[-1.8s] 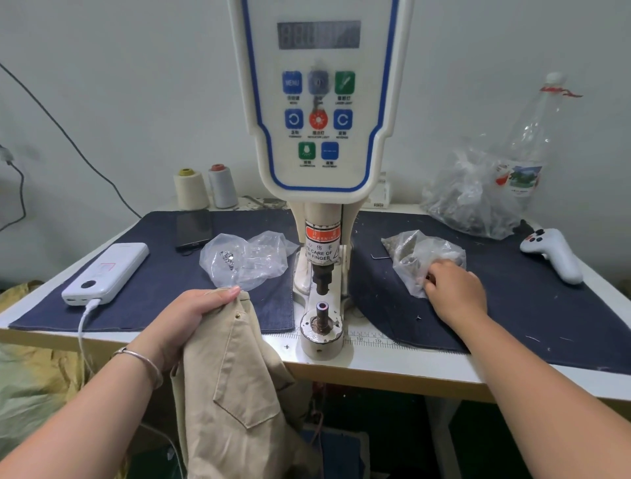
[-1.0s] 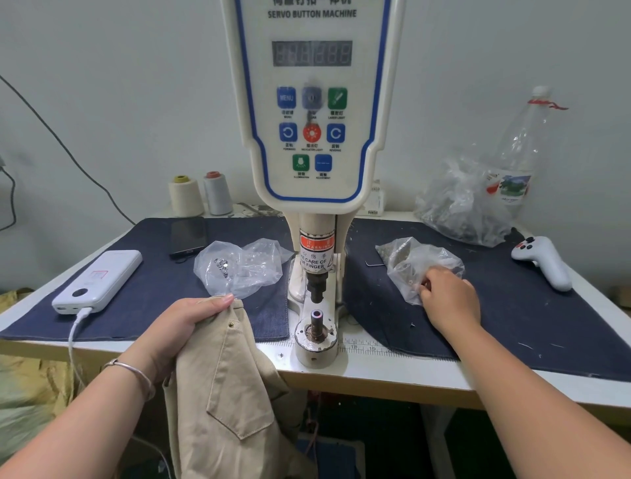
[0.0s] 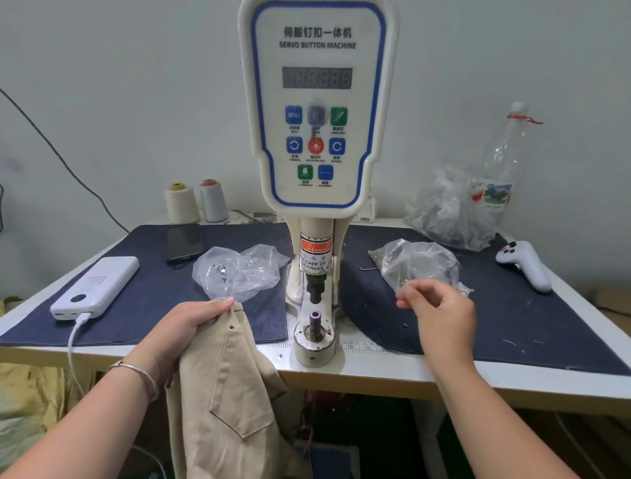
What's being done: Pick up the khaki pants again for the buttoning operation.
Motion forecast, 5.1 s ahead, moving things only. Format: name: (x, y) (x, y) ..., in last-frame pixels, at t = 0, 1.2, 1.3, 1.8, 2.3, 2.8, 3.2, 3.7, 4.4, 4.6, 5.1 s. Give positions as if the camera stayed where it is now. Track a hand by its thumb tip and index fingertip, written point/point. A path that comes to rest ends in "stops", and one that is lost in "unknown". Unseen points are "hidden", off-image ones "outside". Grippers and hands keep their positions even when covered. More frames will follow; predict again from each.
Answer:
khaki pants: (232, 397) (230, 404) (229, 405) (230, 405) (230, 404) (228, 403) (222, 391) (212, 389) stops
small metal rivet cap: (404, 285) (319, 302) (319, 303) (316, 303) hidden hidden hidden hidden hidden hidden hidden
left hand: (236, 302)/(240, 319) (231, 303)/(237, 318) (230, 303)/(238, 315) (231, 303)/(238, 317) (231, 301)/(239, 316) (227, 301)/(236, 316) (221, 297)/(238, 303) (214, 294)/(231, 303) (213, 293)/(231, 303) (213, 292)/(231, 303) (212, 294)/(230, 310)
right hand: (409, 288)/(405, 288) (318, 309)/(319, 303) (316, 309)/(318, 303) (318, 309)/(317, 300) (327, 308)/(328, 293) (296, 348)/(288, 339) (236, 263)/(230, 257) (232, 267)/(233, 260) (229, 265)/(228, 258) (229, 264)/(224, 260) (235, 262)/(230, 258)

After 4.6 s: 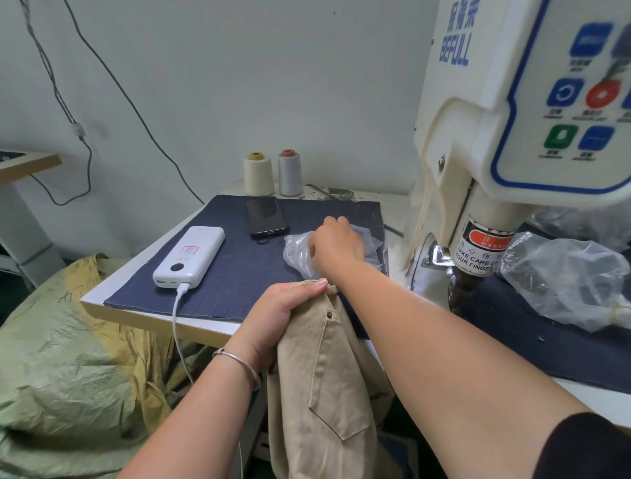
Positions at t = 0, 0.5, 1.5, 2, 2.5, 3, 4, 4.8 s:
khaki pants: (327, 385) (327, 387) (327, 387) (327, 387) (327, 387) (328, 398) (339, 400) (342, 400)
left hand: (326, 279)/(338, 291) (324, 280)/(334, 298) (325, 281)/(333, 297) (328, 280)/(336, 295) (326, 280)/(336, 296) (323, 286)/(336, 295) (333, 284)/(334, 303) (332, 285)/(336, 304)
right hand: (321, 245)/(314, 240) (330, 243)/(322, 238) (323, 251)/(319, 243) (318, 250)/(314, 243) (317, 250)/(312, 247) (325, 241)/(322, 241) (559, 353)/(558, 359) (547, 350)/(550, 351)

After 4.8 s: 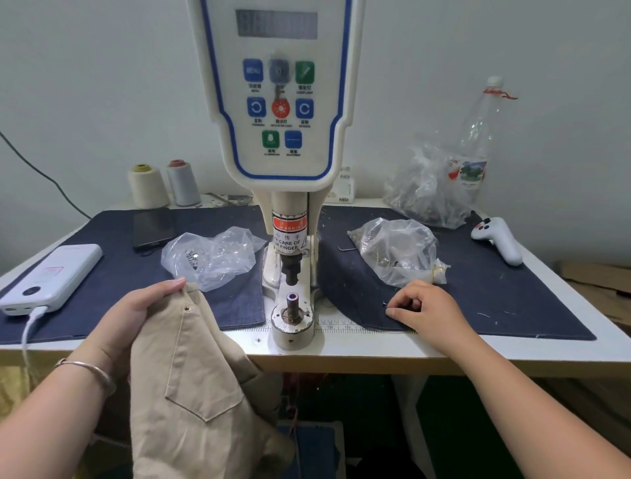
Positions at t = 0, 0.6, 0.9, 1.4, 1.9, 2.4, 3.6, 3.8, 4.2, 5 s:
khaki pants: (202, 388) (198, 389) (198, 388) (196, 389) (191, 405) (245, 446) (346, 453) (335, 457) (310, 436) (300, 382)
small metal rivet stud: (386, 306) (292, 288) (290, 291) (292, 297) (292, 297) (292, 297) (292, 297) (292, 297) (292, 297) hidden
left hand: (187, 283)/(197, 301) (186, 282)/(194, 300) (186, 280)/(195, 298) (185, 281)/(194, 301) (200, 305)/(206, 328) (259, 373)/(246, 438) (331, 473)/(317, 414) (322, 444)/(278, 425) (299, 398)/(283, 386) (265, 294)/(264, 317)
right hand: (387, 311)/(387, 311) (293, 290)/(297, 292) (291, 292)/(294, 291) (300, 292)/(298, 293) (321, 425)/(332, 433) outside (356, 358)/(360, 373) (356, 386)/(368, 392) (365, 377)/(364, 386) (321, 289)/(322, 308)

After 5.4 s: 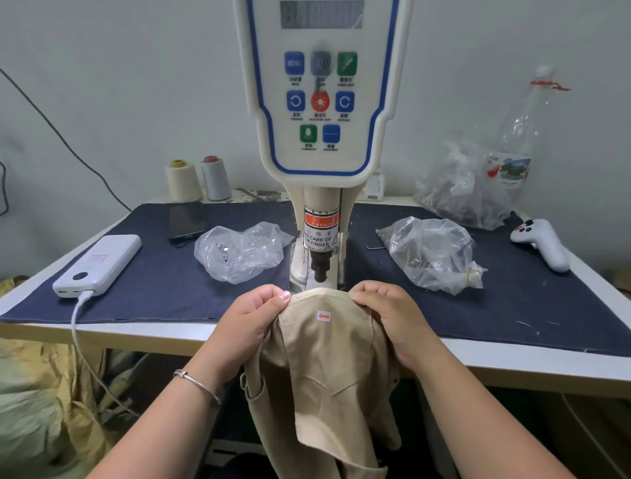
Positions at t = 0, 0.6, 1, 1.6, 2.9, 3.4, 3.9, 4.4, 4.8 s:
khaki pants: (323, 380) (323, 384) (323, 383) (323, 383) (319, 380) (303, 429) (307, 429) (306, 413) (334, 436)
left hand: (289, 290)/(291, 313) (289, 294)/(292, 315) (290, 296)/(291, 317) (290, 297)/(291, 317) (271, 277)/(286, 293) (257, 344)/(249, 403) (256, 331)/(250, 322) (170, 308)/(212, 288) (254, 405)/(283, 355)
right hand: (350, 292)/(348, 307) (352, 294)/(346, 307) (352, 295)/(348, 307) (352, 296)/(347, 307) (356, 288)/(354, 301) (364, 331)/(368, 361) (417, 384)/(374, 316) (427, 353)/(399, 352) (366, 361)/(352, 355)

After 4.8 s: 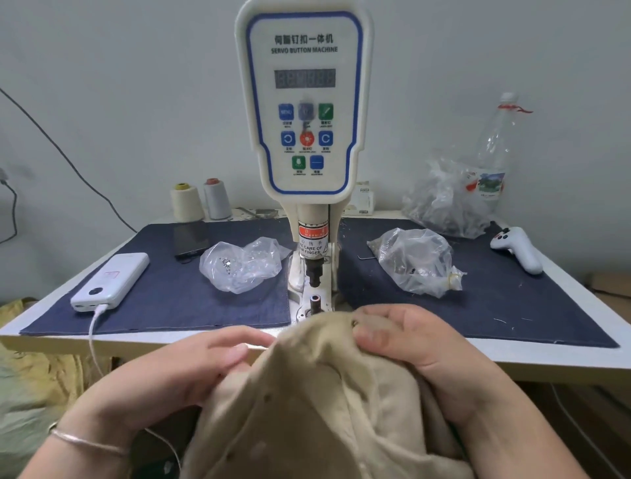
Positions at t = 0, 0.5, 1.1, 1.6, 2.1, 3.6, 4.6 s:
khaki pants: (325, 405) (330, 408) (265, 406) (216, 401) (266, 365) (264, 370) (267, 372)
small metal rivet cap: hidden hidden hidden hidden hidden (369, 267) (315, 287)
left hand: (259, 378)/(283, 350) (272, 400)/(288, 380) (239, 357)/(250, 342) (247, 332)/(249, 337) (244, 272)/(250, 277) (256, 283)/(257, 285) (255, 283)/(257, 286)
right hand: (348, 340)/(338, 337) (379, 422)/(356, 368) (409, 303)/(401, 303) (412, 273)/(417, 272) (406, 270)/(413, 272) (370, 272)/(369, 266) (317, 293)/(314, 285)

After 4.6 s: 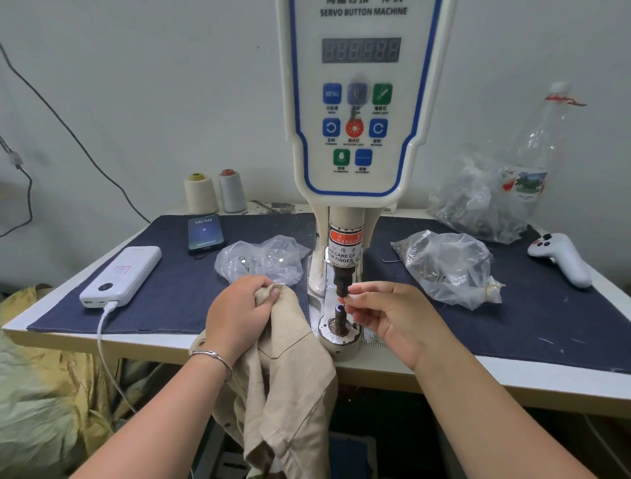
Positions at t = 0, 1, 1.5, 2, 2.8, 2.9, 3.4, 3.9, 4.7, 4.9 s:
khaki pants: (284, 383) (285, 383) (230, 390) (232, 380) stops
left hand: (273, 285)/(275, 289) (273, 285)/(273, 289) (224, 291)/(210, 309) (222, 296)/(209, 312) stops
right hand: (345, 303)/(343, 295) (364, 302)/(357, 286) (258, 268)/(243, 261) (253, 261)/(252, 252) (248, 265)/(249, 254) (247, 263)/(248, 254) (244, 260)/(241, 255) (244, 262)/(240, 256) (246, 257)/(244, 252) (248, 256)/(245, 254)

